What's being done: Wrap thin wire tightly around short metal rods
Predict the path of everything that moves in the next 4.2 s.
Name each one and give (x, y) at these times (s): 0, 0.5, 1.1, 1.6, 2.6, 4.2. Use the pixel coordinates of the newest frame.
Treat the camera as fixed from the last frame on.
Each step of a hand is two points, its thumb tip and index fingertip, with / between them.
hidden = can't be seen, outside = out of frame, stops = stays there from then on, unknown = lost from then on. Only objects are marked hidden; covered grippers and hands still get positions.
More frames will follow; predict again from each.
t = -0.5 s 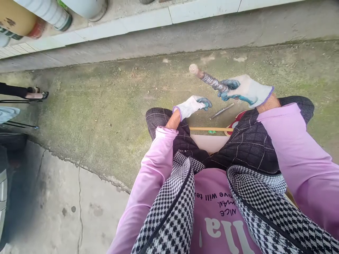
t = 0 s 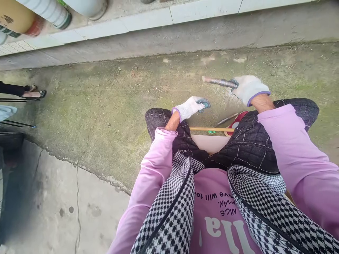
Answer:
wire-wrapped short rod: (222, 83) hidden hidden hidden (206, 55) (193, 68)
left hand: (206, 108)/(208, 108) (200, 99)/(204, 99) (200, 102)/(202, 103) (205, 100)/(203, 99) (207, 65)/(209, 61) (194, 76)/(194, 74)

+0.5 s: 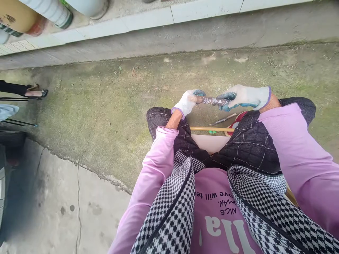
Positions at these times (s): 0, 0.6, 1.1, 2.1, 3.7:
wire-wrapped short rod: hidden hidden hidden (207, 54) (194, 67)
left hand: (201, 99)/(205, 98) (201, 102)/(203, 103) (205, 99)/(204, 99) (208, 64)/(210, 60) (195, 76)/(195, 74)

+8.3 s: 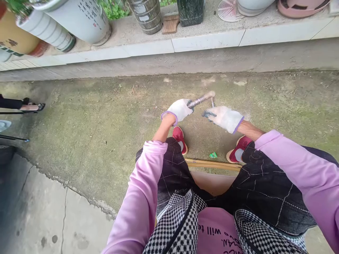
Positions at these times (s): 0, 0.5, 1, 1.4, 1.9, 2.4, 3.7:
wire-wrapped short rod: (194, 103) (199, 106) (203, 109) (203, 100) (200, 98) (201, 122) (201, 101)
right hand: (207, 115)/(204, 119) (211, 112)/(209, 114) (213, 106)/(209, 108) (208, 105)/(208, 107) (208, 113)/(205, 115) (210, 122)/(212, 125) (205, 110)/(208, 111)

